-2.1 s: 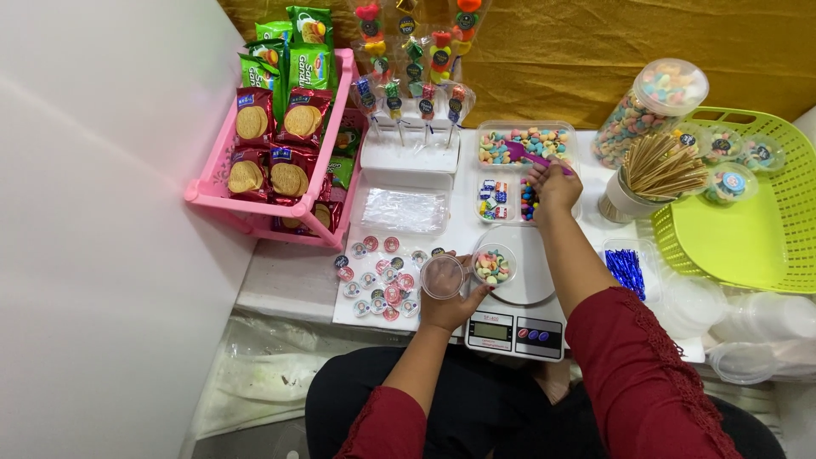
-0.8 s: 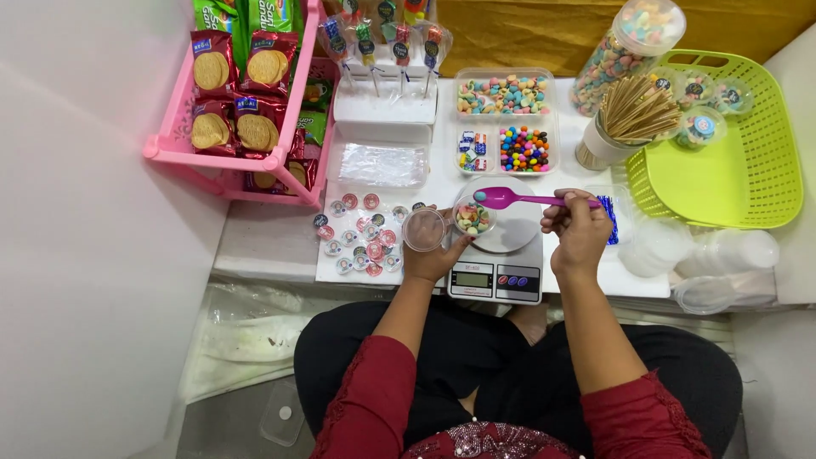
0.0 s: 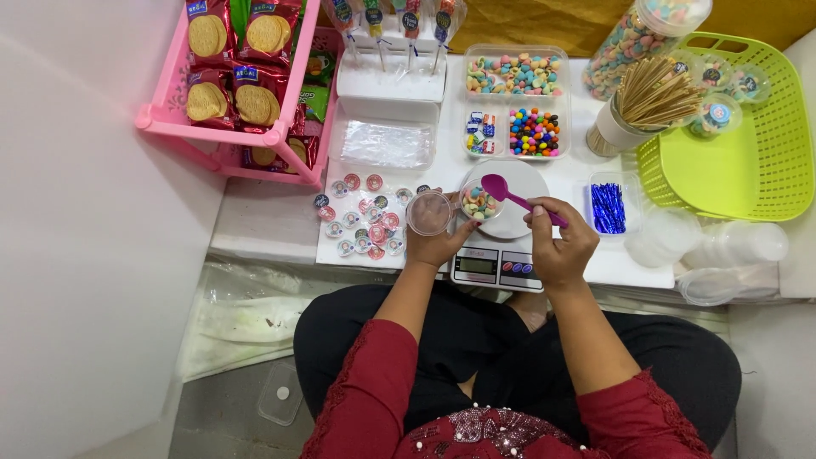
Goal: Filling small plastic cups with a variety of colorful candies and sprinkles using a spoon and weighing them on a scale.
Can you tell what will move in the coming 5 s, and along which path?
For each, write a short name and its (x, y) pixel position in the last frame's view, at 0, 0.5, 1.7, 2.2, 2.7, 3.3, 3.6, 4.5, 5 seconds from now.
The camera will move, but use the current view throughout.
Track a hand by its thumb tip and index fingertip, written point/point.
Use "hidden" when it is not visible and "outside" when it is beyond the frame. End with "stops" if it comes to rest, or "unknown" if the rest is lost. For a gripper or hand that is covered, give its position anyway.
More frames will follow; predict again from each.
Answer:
purple plastic spoon: (515, 199) (514, 194) (526, 76) (523, 77) (519, 70) (528, 76) (527, 80) (540, 174) (523, 189)
right hand: (539, 203)/(528, 202) (548, 198)/(537, 198) (561, 82)/(553, 74) (553, 80)/(547, 72) (536, 68)/(528, 68) (561, 84)/(555, 74) (564, 86)/(557, 79) (590, 168)/(577, 167) (546, 186)/(533, 190)

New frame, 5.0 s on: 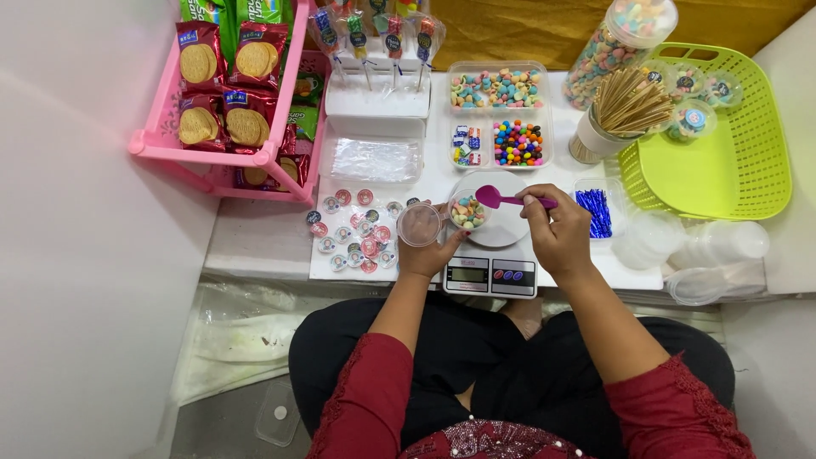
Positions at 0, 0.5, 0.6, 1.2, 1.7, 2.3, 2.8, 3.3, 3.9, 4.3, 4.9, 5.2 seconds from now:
purple plastic spoon: (507, 199) (524, 96) (514, 91) (510, 95) (505, 95) (521, 115) (524, 179) (507, 184) (510, 90) (509, 95) (521, 95) (523, 98)
right hand: (530, 195)/(517, 199) (544, 91)/(533, 92) (528, 86)/(519, 86) (546, 98)/(538, 92) (537, 98)/(529, 92) (565, 118)/(555, 114) (556, 150)/(546, 156) (523, 161)/(514, 165) (526, 86)/(518, 85) (538, 96)/(530, 90) (554, 93)/(548, 89) (559, 100)/(551, 95)

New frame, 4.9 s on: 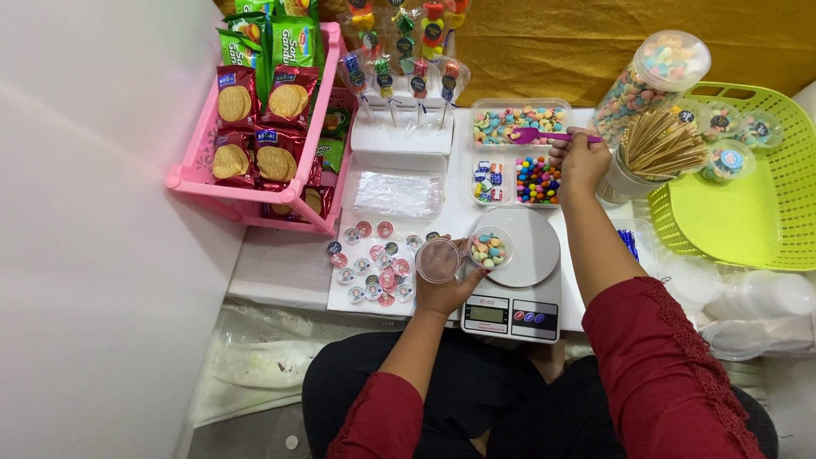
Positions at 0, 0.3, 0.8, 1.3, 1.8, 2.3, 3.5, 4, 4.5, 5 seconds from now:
purple plastic spoon: (546, 135) (548, 138) (550, 167) (525, 220) (515, 228) (522, 231) (540, 127) (531, 132) (548, 146) (541, 229)
right hand: (580, 135)/(574, 131) (585, 141)/(577, 136) (599, 160)/(588, 158) (551, 191)/(542, 198) (534, 205)/(521, 212) (543, 208)/(530, 214) (554, 122)/(546, 121) (564, 133)/(556, 129) (590, 151)/(582, 146) (588, 216)/(578, 218)

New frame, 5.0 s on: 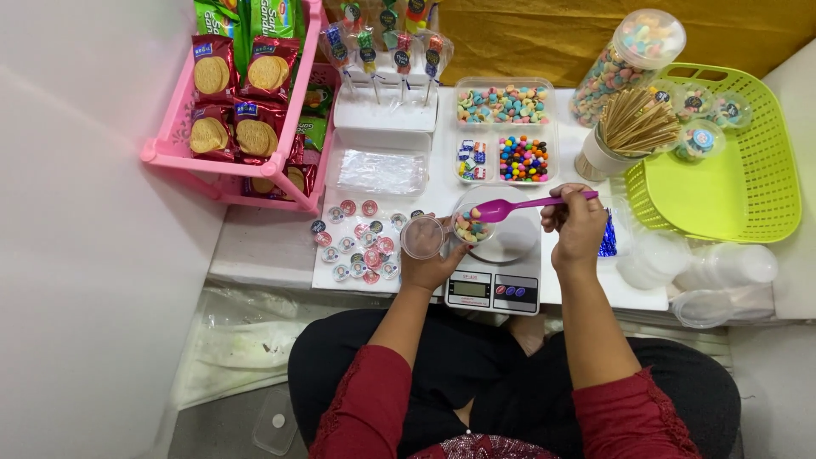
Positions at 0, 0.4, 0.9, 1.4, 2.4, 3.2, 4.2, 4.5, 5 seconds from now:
purple plastic spoon: (523, 204) (503, 219) (519, 188) (551, 108) (546, 134) (501, 219) (527, 175) (549, 112) (540, 114)
right hand: (568, 190)/(557, 193) (534, 204)/(521, 210) (561, 178)/(549, 182) (567, 105)/(558, 105) (583, 147)/(577, 140) (528, 214)/(516, 219) (568, 171)/(554, 173) (569, 103)/(559, 106) (570, 112)/(563, 110)

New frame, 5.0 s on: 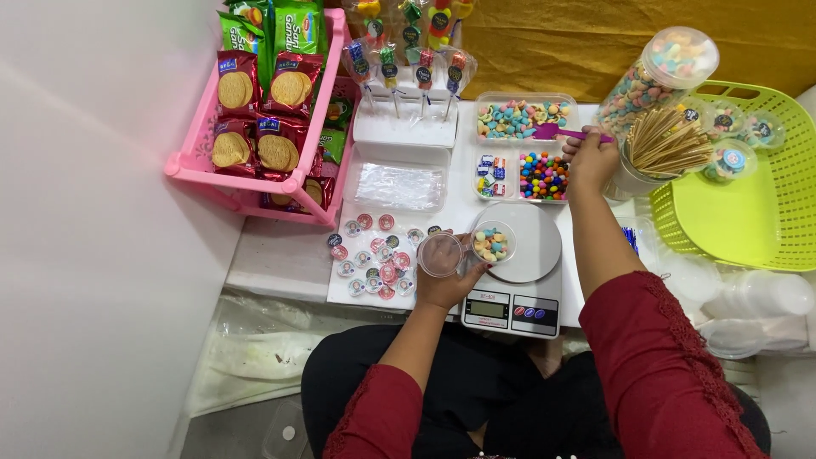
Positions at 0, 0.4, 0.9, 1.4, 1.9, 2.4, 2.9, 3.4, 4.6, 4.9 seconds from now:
purple plastic spoon: (565, 133) (566, 137) (560, 139) (567, 143) (557, 186) (538, 247) (540, 256) (540, 255) (584, 131) (567, 127)
right hand: (597, 131)/(590, 129) (603, 145)/(595, 141) (593, 142)/(586, 137) (600, 155)/(597, 148) (606, 199)/(596, 194) (571, 251)/(556, 251) (566, 257)/(551, 260) (568, 254)/(549, 258) (601, 128)/(590, 127) (585, 126)/(577, 124)

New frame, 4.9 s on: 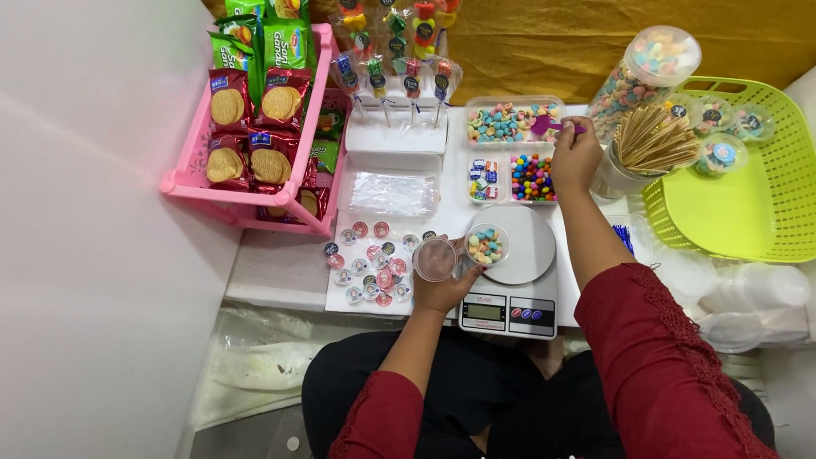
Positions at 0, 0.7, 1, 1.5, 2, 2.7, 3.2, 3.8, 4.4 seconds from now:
purple plastic spoon: (553, 126) (551, 138) (557, 138) (554, 188) (541, 239) (569, 159) (551, 131) (555, 142) (558, 139)
right hand: (571, 125)/(563, 123) (580, 142)/(574, 138) (591, 149)/(584, 143) (610, 183)/(597, 182) (568, 222)/(554, 233) (597, 158)/(585, 157) (582, 126)/(573, 127) (590, 149)/(584, 144) (588, 142)/(583, 139)

